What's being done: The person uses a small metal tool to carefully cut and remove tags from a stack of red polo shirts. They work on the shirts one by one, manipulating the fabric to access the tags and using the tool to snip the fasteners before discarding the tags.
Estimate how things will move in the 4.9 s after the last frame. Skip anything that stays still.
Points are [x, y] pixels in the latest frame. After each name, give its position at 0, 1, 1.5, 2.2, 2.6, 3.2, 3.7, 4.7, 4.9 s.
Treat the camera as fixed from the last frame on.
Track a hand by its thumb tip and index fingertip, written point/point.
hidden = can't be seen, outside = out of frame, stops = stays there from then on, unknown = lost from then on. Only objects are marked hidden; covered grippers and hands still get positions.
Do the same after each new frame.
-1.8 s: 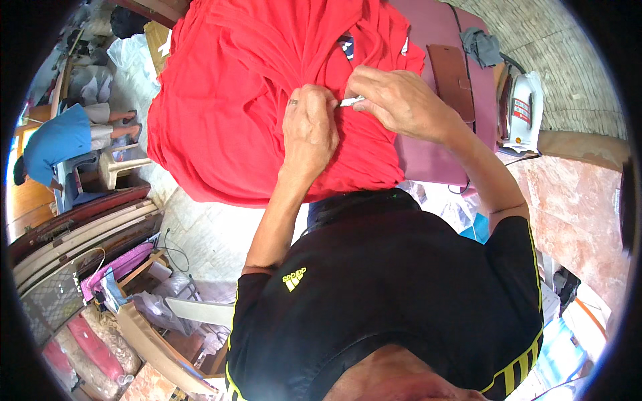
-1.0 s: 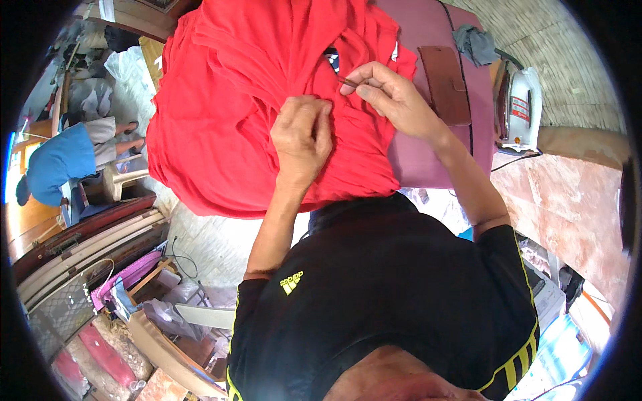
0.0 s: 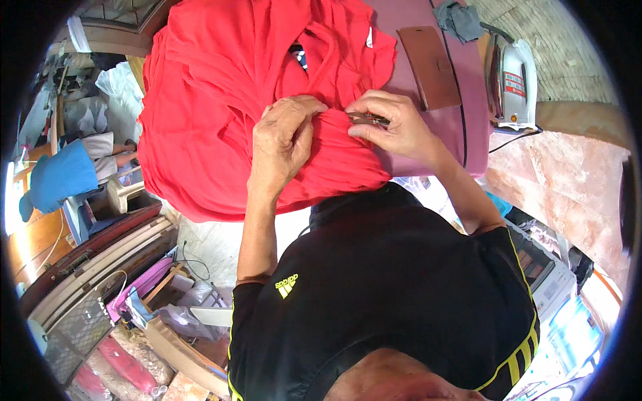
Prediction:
small metal thread snips: [368, 119] [343, 128] [372, 116] [388, 103] [393, 103] [357, 111] [360, 114] [405, 68] [403, 60]
red polo shirt: [266, 108] [275, 107] [276, 107] [277, 102] [280, 101] [279, 98] [275, 101] [267, 107] [267, 107]
left hand: [311, 119]/[320, 108] [327, 124]/[325, 124] [315, 178]/[308, 166] [341, 103]/[349, 93] [358, 109]/[362, 93] [344, 96]/[346, 95] [341, 93]/[341, 94] [387, 151]/[394, 147] [421, 185]/[435, 178]
right hand: [354, 129]/[352, 114] [349, 137]/[351, 123] [356, 138]/[355, 107] [366, 104]/[367, 106] [370, 107]/[367, 110] [357, 118]/[358, 106] [366, 118]/[364, 111] [400, 76]/[396, 65] [398, 74]/[397, 57]

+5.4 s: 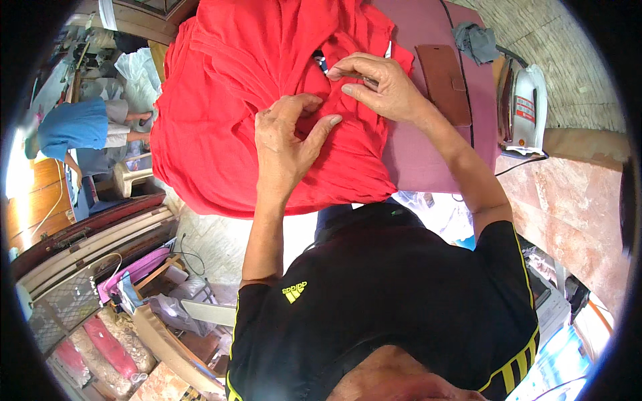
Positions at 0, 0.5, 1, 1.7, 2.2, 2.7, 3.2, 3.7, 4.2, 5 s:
small metal thread snips: [356, 77] [375, 92] [335, 111] [357, 85] [381, 92] [382, 91] [382, 93] [379, 90] [386, 91] [381, 88]
red polo shirt: [279, 103] [276, 108] [273, 114] stops
left hand: [335, 121]/[321, 111] [327, 108]/[323, 107] [312, 110]/[309, 110] [321, 144]/[309, 117] [316, 134]/[292, 117] [273, 174]/[263, 172] [265, 183]/[260, 186] [326, 121]/[300, 89] [329, 110]/[311, 96] [299, 136]/[281, 119]
right hand: [348, 89]/[333, 71] [358, 104]/[358, 80] [340, 120]/[337, 104] [358, 98]/[342, 83] [369, 102]/[365, 92] [366, 103]/[362, 93] stops

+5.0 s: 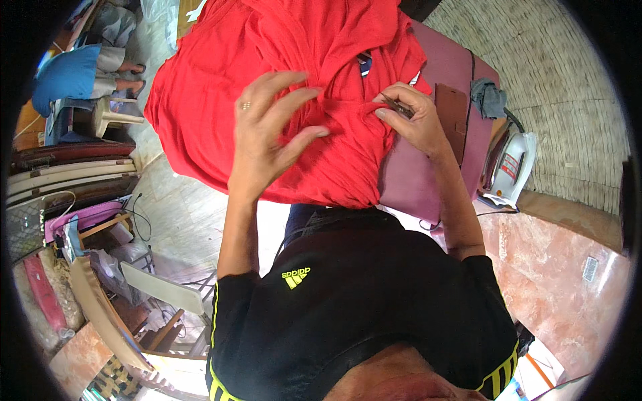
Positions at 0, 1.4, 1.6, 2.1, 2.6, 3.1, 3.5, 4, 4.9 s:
small metal thread snips: [398, 107] [359, 128] [359, 129] [379, 142] [374, 149] [381, 149] [386, 145] [351, 134] [348, 105]
red polo shirt: [285, 98] [290, 92] [288, 93] [289, 96] [289, 92] [279, 97] [273, 102] [263, 113] [258, 108]
left hand: [316, 122]/[308, 100] [336, 117]/[336, 115] [334, 112]/[333, 109] [249, 177]/[257, 166] [322, 126]/[303, 87] [260, 124]/[258, 120] [297, 125]/[298, 121] [304, 124]/[307, 113] [292, 144]/[285, 134]
right hand: [378, 113]/[379, 103] [363, 139]/[368, 127] [362, 140]/[368, 128] [373, 147]/[365, 127] [375, 150]/[365, 134] [376, 150]/[369, 134] [379, 145]/[372, 127] [335, 140]/[334, 117] [349, 114]/[343, 98]

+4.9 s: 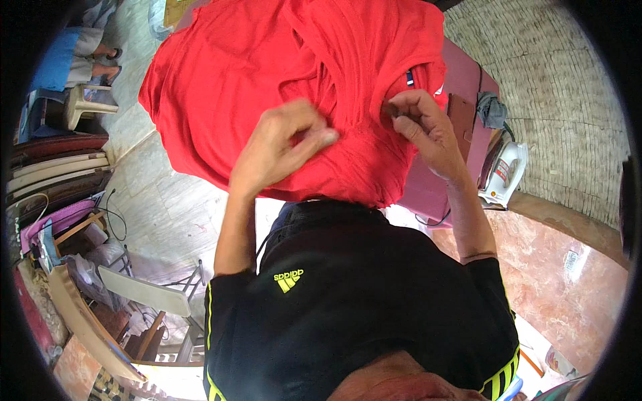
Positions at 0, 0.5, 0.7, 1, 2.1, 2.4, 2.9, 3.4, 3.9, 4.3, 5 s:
small metal thread snips: [393, 111] [399, 99] [397, 98] [409, 108] [427, 107] [429, 105] [419, 126] [390, 167] [397, 161] [393, 156] [415, 133]
red polo shirt: [293, 100] [300, 96] [298, 102] [297, 108] [299, 106] [308, 96] [338, 79] [340, 84] [351, 89] [346, 94] [340, 84]
left hand: [331, 145]/[321, 132] [311, 121]/[310, 120] [334, 145]/[331, 145] [324, 150]/[317, 145] [302, 143]/[289, 144] [342, 132]/[336, 119] [370, 126]/[381, 117] [336, 138]/[348, 124] [348, 117]/[350, 116] [355, 128]/[361, 122] [374, 127]/[376, 120]
right hand: [395, 120]/[389, 104] [403, 108]/[393, 95] [403, 108]/[393, 96] [389, 117]/[388, 102] [404, 109]/[403, 104] [409, 108]/[406, 104] [417, 130]/[415, 115] [390, 159]/[392, 147] [392, 160]/[398, 147] [389, 159]/[394, 147] [410, 142]/[409, 125]

